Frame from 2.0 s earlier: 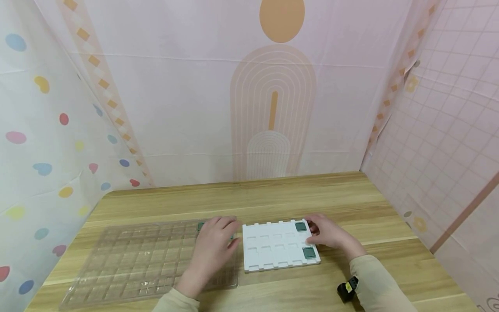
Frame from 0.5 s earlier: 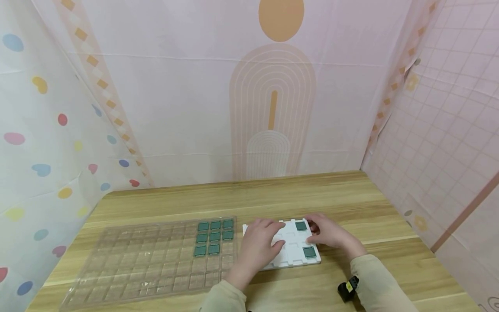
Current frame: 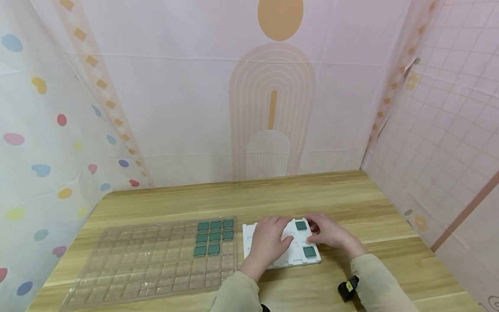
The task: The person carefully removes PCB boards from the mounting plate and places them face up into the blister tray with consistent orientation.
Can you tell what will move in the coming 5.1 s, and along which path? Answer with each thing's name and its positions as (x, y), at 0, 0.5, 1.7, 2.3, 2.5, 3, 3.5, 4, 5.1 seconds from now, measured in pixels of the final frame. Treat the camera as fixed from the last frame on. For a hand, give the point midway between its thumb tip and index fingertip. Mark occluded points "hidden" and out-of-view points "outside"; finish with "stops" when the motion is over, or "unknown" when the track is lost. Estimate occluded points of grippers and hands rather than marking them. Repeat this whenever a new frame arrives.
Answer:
left hand: (280, 226) (282, 224) (290, 223) (290, 226) (290, 226) (290, 226) (290, 225) (292, 221) (294, 220)

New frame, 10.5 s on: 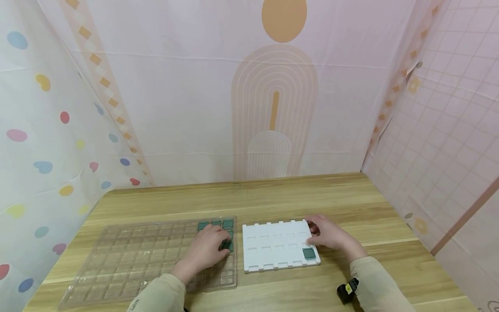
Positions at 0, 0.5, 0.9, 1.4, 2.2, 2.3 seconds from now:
left hand: (219, 244) (217, 242) (216, 237) (216, 233) (230, 233) unknown

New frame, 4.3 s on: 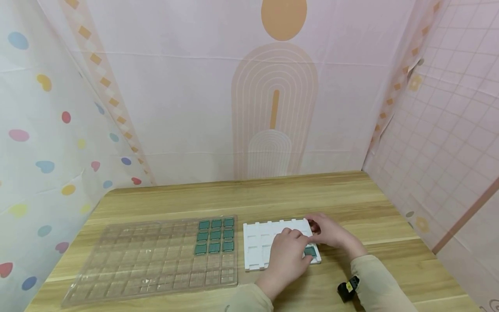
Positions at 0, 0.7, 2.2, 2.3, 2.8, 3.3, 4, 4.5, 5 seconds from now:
small green square PCB: (310, 251) (311, 252) (311, 252) (311, 252) (311, 250) (311, 251) (301, 247) (287, 243) (272, 242)
left hand: (298, 247) (301, 250) (296, 252) (296, 252) (296, 251) (298, 252) (290, 246) (276, 242) (262, 241)

